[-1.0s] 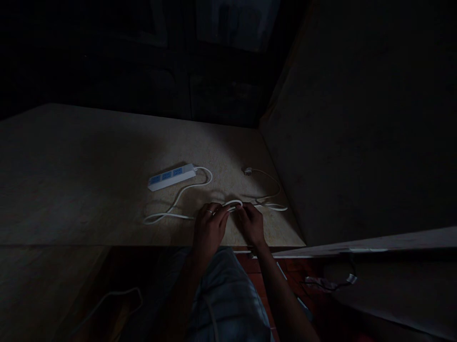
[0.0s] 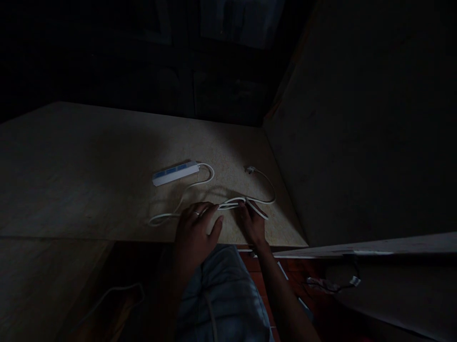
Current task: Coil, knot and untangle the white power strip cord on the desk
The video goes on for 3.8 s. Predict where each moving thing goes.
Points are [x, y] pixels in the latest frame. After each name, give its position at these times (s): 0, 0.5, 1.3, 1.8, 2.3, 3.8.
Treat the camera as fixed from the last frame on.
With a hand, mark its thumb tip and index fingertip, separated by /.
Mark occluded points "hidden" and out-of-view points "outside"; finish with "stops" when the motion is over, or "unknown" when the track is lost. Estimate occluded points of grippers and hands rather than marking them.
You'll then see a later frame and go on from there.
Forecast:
left hand: [221, 218]/[221, 209] [232, 212]/[233, 214] [169, 207]/[169, 213] [130, 202]/[134, 216] [137, 205]/[123, 198] [166, 196]/[165, 201]
right hand: [243, 205]/[239, 204] [251, 204]/[247, 204] [255, 204]/[250, 202] [249, 206]/[245, 206] [243, 208]/[241, 209] [256, 203]/[254, 203]

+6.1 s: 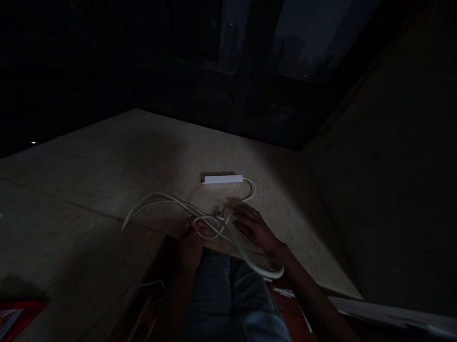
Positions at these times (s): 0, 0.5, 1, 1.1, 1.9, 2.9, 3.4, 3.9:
white power strip with cord: [224, 179] [223, 177] [223, 175] [224, 175] [246, 176] [248, 177] [248, 177] [243, 176]
right hand: [239, 226]/[233, 216] [233, 215]/[228, 211] [254, 197]/[250, 196] [257, 195]/[253, 194] [287, 195]/[284, 194] [294, 200]/[290, 196] [283, 205]/[274, 197] [232, 214]/[221, 201]

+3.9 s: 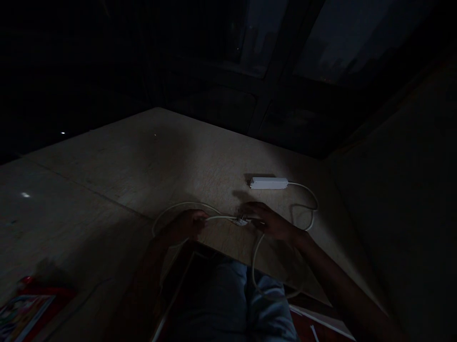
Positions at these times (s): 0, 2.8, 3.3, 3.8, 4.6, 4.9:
white power strip with cord: [269, 182] [220, 189] stops
left hand: [209, 220]/[208, 223] [232, 217]/[227, 220] [239, 225]/[238, 224] [237, 220]/[236, 221] [239, 227]/[240, 226] [252, 230]/[251, 231]
right hand: [254, 222]/[243, 207] [216, 172]/[210, 166] [271, 200]/[271, 198] [266, 198]/[269, 201] unknown

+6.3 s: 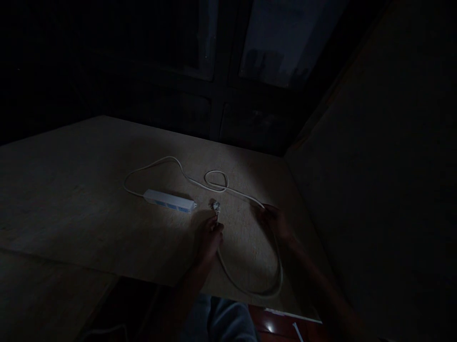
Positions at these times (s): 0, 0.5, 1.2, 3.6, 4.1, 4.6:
right hand: [259, 209]/[256, 213] [255, 203]/[253, 198] [240, 274]/[234, 241] [240, 241]/[241, 229] unknown

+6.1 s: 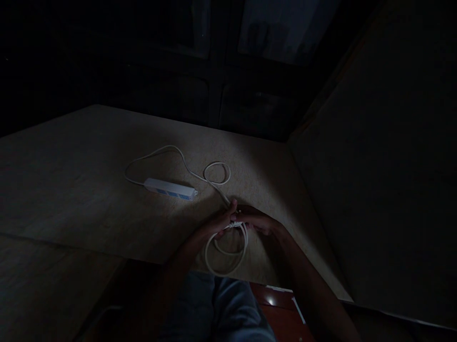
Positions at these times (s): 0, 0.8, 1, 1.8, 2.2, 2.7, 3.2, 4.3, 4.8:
left hand: [234, 197]/[236, 218] [212, 211]/[226, 216] [214, 209]/[222, 222] [228, 215]/[233, 218] [251, 253]/[235, 215] unknown
right hand: [230, 218]/[228, 218] [251, 204]/[246, 209] [253, 222]/[251, 221] [249, 228]/[252, 231] [244, 222]/[245, 222] [242, 227]/[242, 230] [242, 226]/[242, 226] [243, 212]/[235, 215] [235, 199]/[228, 205]

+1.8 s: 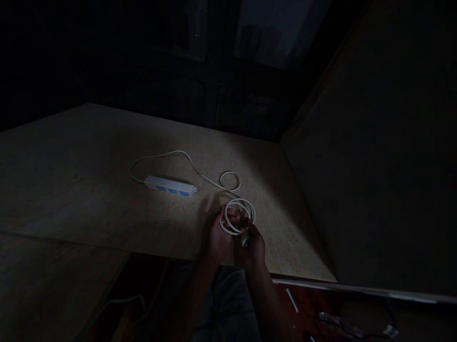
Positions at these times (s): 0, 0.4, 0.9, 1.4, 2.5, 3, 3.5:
left hand: [226, 209]/[231, 212] [249, 241]/[233, 209] unknown
right hand: [246, 221]/[248, 223] [241, 215]/[242, 215] [240, 219]/[239, 222] [239, 218]/[239, 218] [241, 206]/[233, 208] [233, 195]/[226, 200] [243, 196]/[239, 187]

